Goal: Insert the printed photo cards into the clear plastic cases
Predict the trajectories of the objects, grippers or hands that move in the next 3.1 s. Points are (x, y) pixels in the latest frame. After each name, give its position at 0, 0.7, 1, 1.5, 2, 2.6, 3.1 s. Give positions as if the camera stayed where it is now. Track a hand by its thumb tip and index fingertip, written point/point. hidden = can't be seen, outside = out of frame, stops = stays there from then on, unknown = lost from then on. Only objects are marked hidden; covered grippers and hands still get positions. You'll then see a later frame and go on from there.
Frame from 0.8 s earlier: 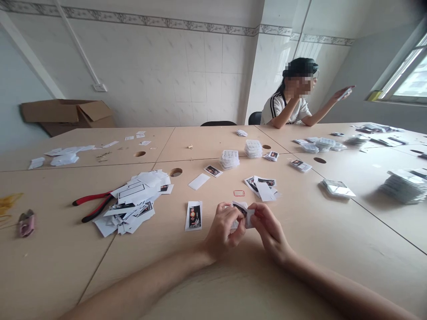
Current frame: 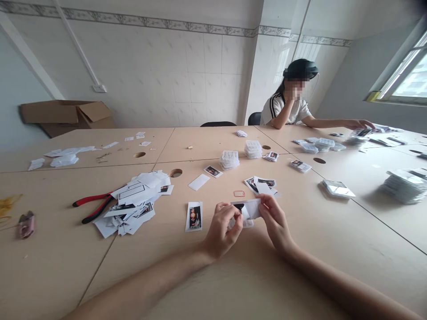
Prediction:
printed photo card: (238, 209) (241, 213) (243, 214) (243, 219) (232, 206) (233, 201) (241, 202)
white backing paper: (252, 209) (260, 195) (265, 188) (268, 173) (141, 185) hidden hidden
left hand: (242, 216)/(241, 224) (239, 216)/(238, 226) (239, 217)/(243, 215) (235, 216)/(245, 214) (221, 206)/(231, 200) (223, 198)/(227, 203) (236, 206)/(238, 198)
right hand: (262, 205)/(257, 201) (274, 191)/(268, 185) (278, 188)/(276, 183) (280, 187)/(284, 185) (136, 193)/(143, 176) (236, 208)/(241, 194) (245, 201)/(244, 202)

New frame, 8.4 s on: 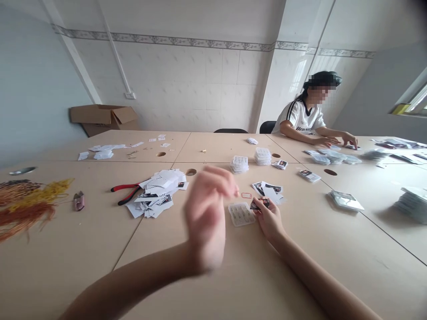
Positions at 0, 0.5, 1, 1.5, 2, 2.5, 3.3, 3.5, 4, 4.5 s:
printed photo card: (260, 204) (256, 203) (252, 205) (248, 205) (257, 205) (250, 212) (248, 215) (248, 215) (255, 206) (251, 211)
clear plastic case: (242, 213) (241, 212) (242, 214) (243, 216) (245, 217) (244, 220) (244, 222) (243, 220) (246, 218) (246, 219)
left hand: (239, 199)/(246, 194) (244, 227)/(238, 201) (245, 225)/(244, 204) (244, 226)/(245, 201) (244, 229)/(249, 202) (243, 230)/(250, 203) (243, 231)/(249, 202) (242, 227)/(248, 200) (242, 225)/(247, 200) (247, 223)/(251, 207)
right hand: (256, 199)/(261, 201) (252, 200)/(256, 201) (249, 203)/(251, 199) (252, 202)/(251, 202) (253, 201)/(257, 203) (245, 207)/(250, 211) (242, 211)/(248, 216) (243, 209)/(246, 206) (253, 199)/(253, 204) (246, 207)/(249, 199)

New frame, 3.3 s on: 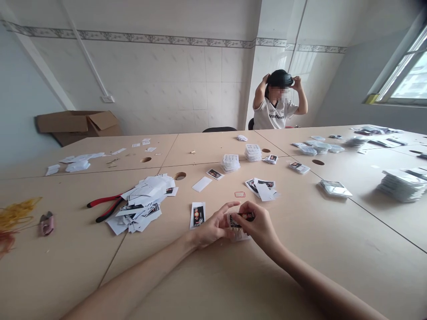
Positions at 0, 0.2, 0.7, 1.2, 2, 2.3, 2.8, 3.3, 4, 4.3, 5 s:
printed photo card: (242, 219) (242, 219) (249, 207) (245, 214) (245, 213) (244, 213) stops
left hand: (238, 237)/(242, 204) (237, 233)/(240, 203) (237, 231)/(240, 202) (241, 228)/(244, 209) (239, 221)/(243, 208) (238, 219)/(243, 209) (239, 220)/(242, 209) (239, 220)/(243, 210) (239, 221)/(242, 210) (239, 219)/(243, 210) (236, 215)/(243, 210)
right hand: (235, 215)/(242, 219) (236, 213)/(239, 208) (246, 201)/(246, 206) (239, 210)/(242, 201) (238, 211)/(242, 212) stops

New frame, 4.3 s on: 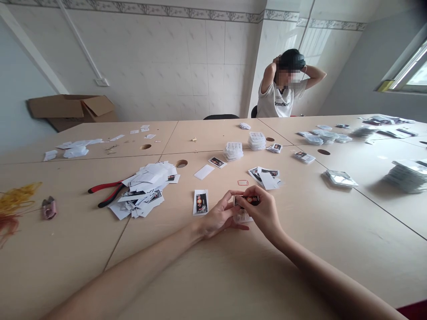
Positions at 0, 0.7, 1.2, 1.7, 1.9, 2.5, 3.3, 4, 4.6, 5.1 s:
printed photo card: (247, 201) (246, 201) (240, 204) (236, 204) (234, 202) stops
clear plastic case: (243, 211) (242, 210) (237, 210) stops
left hand: (243, 206)/(247, 197) (241, 202)/(247, 197) (233, 197)/(237, 196) (226, 195)/(231, 199) (225, 195)/(229, 199) stops
right hand: (241, 198)/(245, 199) (241, 198)/(245, 201) (239, 200)/(242, 203) (239, 202)/(243, 199) (240, 201)/(244, 197) (243, 199)/(244, 193) (243, 199)/(245, 192) (242, 199)/(244, 193) (242, 199)/(244, 192) (241, 198)/(246, 190)

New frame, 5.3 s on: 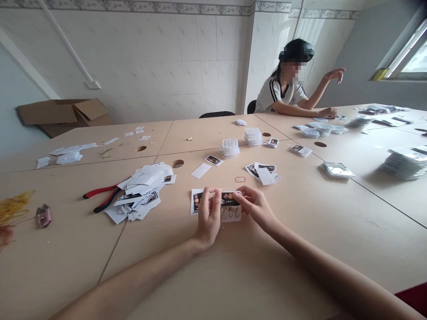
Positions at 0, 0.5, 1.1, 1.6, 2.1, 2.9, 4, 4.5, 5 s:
printed photo card: (229, 198) (231, 198) (238, 196) (239, 194) (240, 197) (241, 201) (242, 205) (228, 190) (236, 200)
clear plastic case: (230, 207) (232, 206) (240, 202) (243, 198) (245, 203) (246, 207) (248, 209) (235, 190) (238, 194)
left hand: (220, 193)/(222, 197) (226, 197)/(225, 195) (232, 199)/(228, 203) (239, 202)/(242, 199) (239, 203)/(241, 207) (239, 206)/(237, 213) (241, 206)/(238, 216) (231, 194)/(235, 197) (237, 202)/(234, 194)
right hand: (235, 195)/(238, 201) (238, 192)/(236, 203) (236, 196)/(236, 193) (238, 195)/(241, 186) (235, 196)/(243, 195) (240, 195)/(246, 200) (247, 190)/(249, 202) (246, 187)/(243, 182) (245, 192)/(238, 174)

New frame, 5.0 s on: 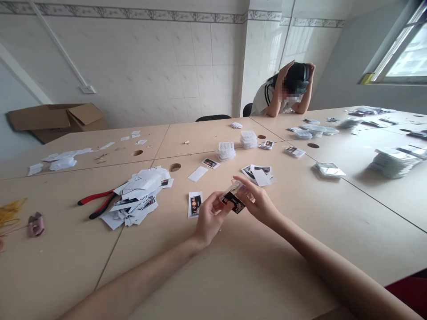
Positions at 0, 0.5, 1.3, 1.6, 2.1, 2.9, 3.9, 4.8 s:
printed photo card: (233, 203) (236, 207) (242, 210) (240, 211) (239, 218) (240, 217) (239, 217) (239, 201)
clear plastic case: (234, 196) (237, 200) (242, 205) (241, 204) (240, 209) (240, 211) (239, 211) (235, 195)
left hand: (234, 204)/(231, 197) (228, 201)/(233, 197) (233, 204)/(245, 209) (231, 202)/(242, 201) (232, 202)/(246, 198) (232, 201)/(244, 206) (231, 201)/(241, 206) (230, 200)/(232, 199)
right hand: (241, 195)/(234, 177) (232, 203)/(235, 183) (231, 202)/(239, 187) (232, 199)/(239, 189) (229, 210)/(237, 196) (228, 208)/(238, 201) (228, 207)/(237, 201) (232, 204)/(238, 183)

